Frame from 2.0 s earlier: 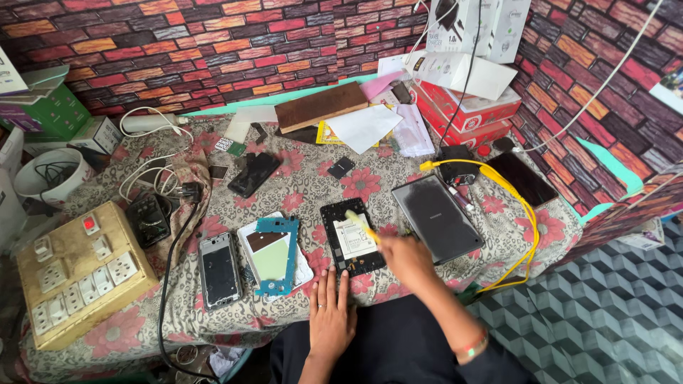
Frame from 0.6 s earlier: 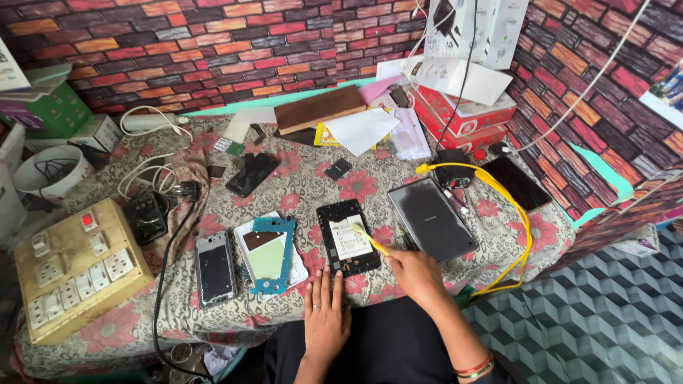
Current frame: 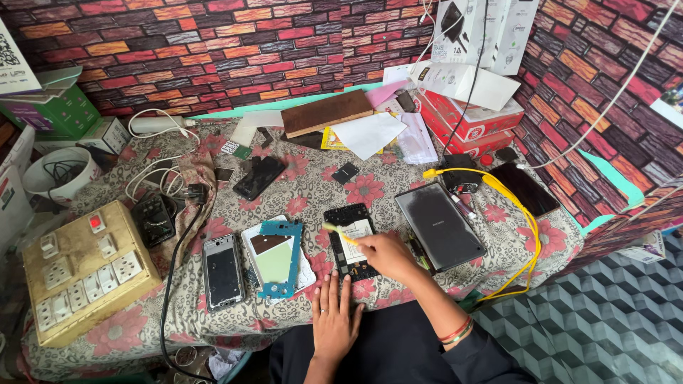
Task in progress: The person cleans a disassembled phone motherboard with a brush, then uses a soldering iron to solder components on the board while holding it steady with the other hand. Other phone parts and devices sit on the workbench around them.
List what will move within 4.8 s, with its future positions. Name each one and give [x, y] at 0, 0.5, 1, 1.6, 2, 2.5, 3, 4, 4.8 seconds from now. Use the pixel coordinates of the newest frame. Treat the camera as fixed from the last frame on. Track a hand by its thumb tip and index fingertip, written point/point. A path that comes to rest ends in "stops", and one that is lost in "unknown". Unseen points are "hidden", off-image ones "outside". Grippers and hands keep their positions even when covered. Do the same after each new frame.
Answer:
yellow toothbrush: [350, 240] [363, 219] [360, 235] [396, 227] [398, 234] stops
opened black phone with white battery: [353, 242] [353, 242] [353, 242] [353, 242] [353, 242] [353, 242] [353, 242] [347, 229] [291, 229]
blue phone motherboard: [295, 257] [295, 257] [295, 257] [295, 257] [295, 257] [295, 257] [291, 253] [288, 274] [287, 271]
left hand: [361, 304]/[345, 276] [363, 305]/[347, 277] [363, 305]/[347, 277] [359, 305]/[344, 278] [357, 304]/[344, 278] [323, 295]/[304, 272] [288, 287]/[282, 273] [290, 320]/[288, 308] [294, 314]/[289, 305]
right hand: [362, 248]/[356, 242] [373, 233]/[371, 226] [373, 247]/[368, 239] [407, 242]/[406, 228] [442, 230]/[440, 223] [444, 249]/[441, 241] [441, 248]/[440, 239] [339, 267]/[343, 239] [296, 274]/[286, 267]

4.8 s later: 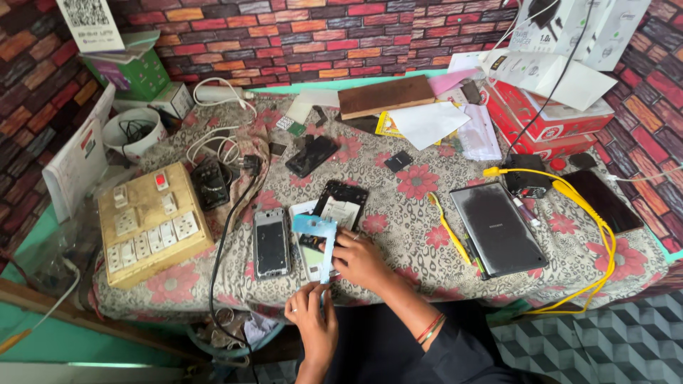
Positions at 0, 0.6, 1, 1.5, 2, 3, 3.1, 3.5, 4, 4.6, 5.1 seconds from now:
blue phone motherboard: [329, 252] [336, 252] [379, 258] [407, 223] [411, 229] [415, 230] [415, 230] [406, 217] [402, 220] [421, 224] [417, 236]
small black and green screwdriver: [474, 256] [474, 256] [474, 256] [474, 256] [474, 256] [413, 262] [404, 255] [380, 230] [381, 241] [363, 238] [358, 234]
left hand: [328, 295]/[325, 285] [333, 295]/[330, 284] [364, 299]/[364, 287] [412, 245]/[403, 234] [402, 252]/[398, 242] [386, 247]/[397, 231] [389, 248]/[399, 233] [387, 228]/[389, 229] [386, 243]/[385, 243] [366, 236]/[365, 228] [363, 233]/[362, 224]
right hand: [334, 256]/[325, 248] [365, 257]/[361, 247] [374, 290]/[375, 265] [397, 281]/[405, 266] [458, 270]/[464, 265] [422, 257]/[424, 247] [408, 244]/[411, 231] [395, 245]/[401, 212] [404, 264]/[395, 244] [401, 264]/[400, 246] [410, 277]/[399, 262]

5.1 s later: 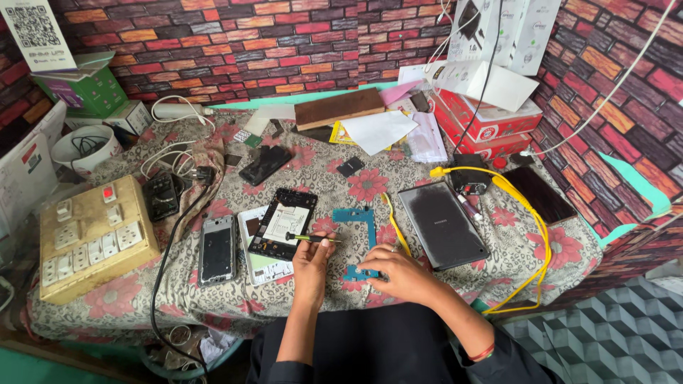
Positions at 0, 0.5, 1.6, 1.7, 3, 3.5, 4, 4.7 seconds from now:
small black and green screwdriver: [312, 239] [307, 217] [307, 219] [307, 219] [314, 218] stops
yellow soldering iron with cord: [502, 182] [502, 182] [512, 191] [506, 200] [443, 187] [445, 188] [445, 188] [462, 223]
left hand: [325, 242]/[324, 233] [316, 218]/[313, 211] [311, 216]/[314, 216] [311, 216]/[314, 216] [319, 214]/[323, 215] stops
right hand: [371, 283]/[360, 269] [373, 283]/[363, 273] [521, 198]/[529, 197] [513, 199]/[519, 197] [466, 181]/[444, 186] [512, 177]/[516, 161] [669, 276]/[653, 266] outside

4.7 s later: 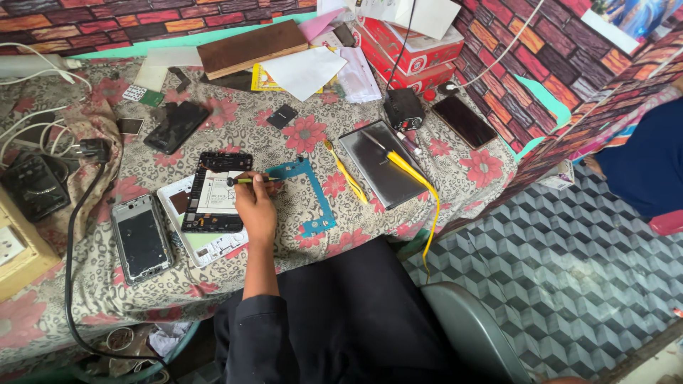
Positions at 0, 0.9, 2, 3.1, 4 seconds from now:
yellow soldering iron with cord: [398, 161] [403, 171] [350, 172] [341, 190] [338, 165]
right hand: [527, 378]/[521, 369] [442, 186]/[427, 183] [359, 163]/[360, 159] [329, 198]/[333, 199] [332, 166]/[330, 162]

